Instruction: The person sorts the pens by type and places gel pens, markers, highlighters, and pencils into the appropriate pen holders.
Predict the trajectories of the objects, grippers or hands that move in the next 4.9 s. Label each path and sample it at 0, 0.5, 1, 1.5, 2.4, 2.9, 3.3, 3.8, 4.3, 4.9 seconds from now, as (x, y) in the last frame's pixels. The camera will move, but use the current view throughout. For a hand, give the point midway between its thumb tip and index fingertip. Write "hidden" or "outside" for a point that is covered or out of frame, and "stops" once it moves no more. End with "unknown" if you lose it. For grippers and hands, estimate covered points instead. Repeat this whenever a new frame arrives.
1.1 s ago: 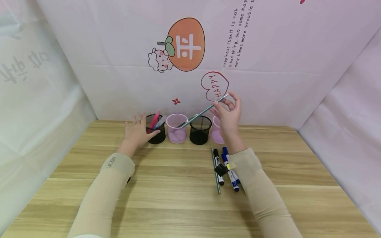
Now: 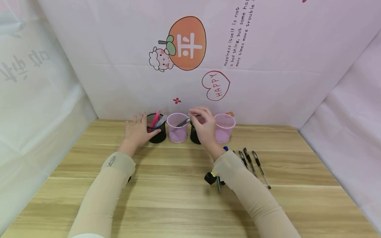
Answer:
gray-green pencil: (218, 181) (218, 181) (218, 181) (218, 181) (218, 181) (218, 181) (219, 171) (215, 171) (212, 171) (211, 170)
right hand: (194, 112) (201, 115) (205, 127) (206, 141) (211, 149) (214, 152) (214, 150) (208, 149) (206, 153) (204, 152)

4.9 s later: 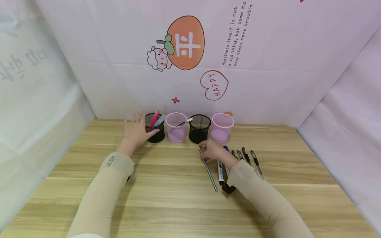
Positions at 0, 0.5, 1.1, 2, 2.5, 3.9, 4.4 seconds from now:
gray-green pencil: (208, 169) (209, 168) (209, 167) (207, 147) (201, 128) (194, 116) (186, 120)
right hand: (203, 152) (204, 150) (205, 147) (210, 125) (216, 109) (212, 109) (204, 114)

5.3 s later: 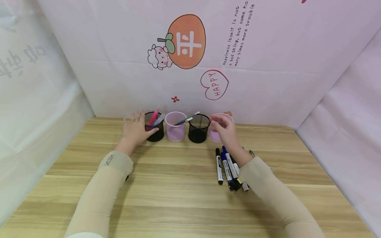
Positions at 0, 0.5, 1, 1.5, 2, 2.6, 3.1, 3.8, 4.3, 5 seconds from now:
white marker with black cap: (219, 166) (219, 166) (219, 166) (219, 166) (218, 166) (216, 166) (215, 166) (217, 163) (221, 154) (225, 128)
right hand: (215, 120) (219, 131) (222, 142) (223, 145) (218, 148) (214, 153) (212, 155) (214, 152) (219, 141) (229, 115)

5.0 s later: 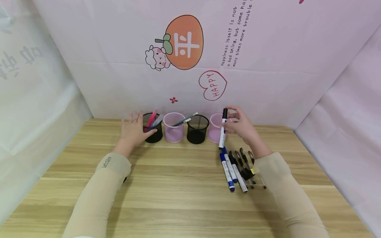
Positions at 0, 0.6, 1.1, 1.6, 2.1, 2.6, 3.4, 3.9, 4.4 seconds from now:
white marker with black cap: (223, 129) (218, 120) (216, 114) (212, 117) (206, 120) (200, 124) stops
right hand: (228, 116) (228, 107) (228, 105) (223, 109) (216, 111) (212, 112) (214, 116) (219, 124) (221, 136)

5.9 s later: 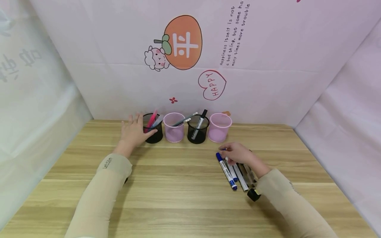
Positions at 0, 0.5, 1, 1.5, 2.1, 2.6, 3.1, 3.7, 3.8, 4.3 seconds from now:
white marker with blue cap: (226, 171) (226, 171) (226, 172) (225, 171) (226, 168) (226, 162) (227, 151) (222, 135) (221, 133) (217, 125)
right hand: (224, 151) (220, 154) (220, 161) (219, 162) (220, 158) (222, 150) (223, 139) (222, 123) (222, 120) (221, 112)

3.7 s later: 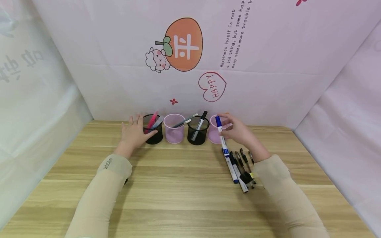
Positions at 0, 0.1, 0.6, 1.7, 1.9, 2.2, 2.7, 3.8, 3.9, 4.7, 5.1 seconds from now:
white marker with blue cap: (222, 136) (221, 134) (217, 126) (217, 113) (214, 116) (210, 118) (201, 125) stops
right hand: (222, 124) (222, 121) (221, 113) (226, 106) (223, 109) (218, 110) (211, 116) (213, 121) (214, 122) (224, 131) (226, 138)

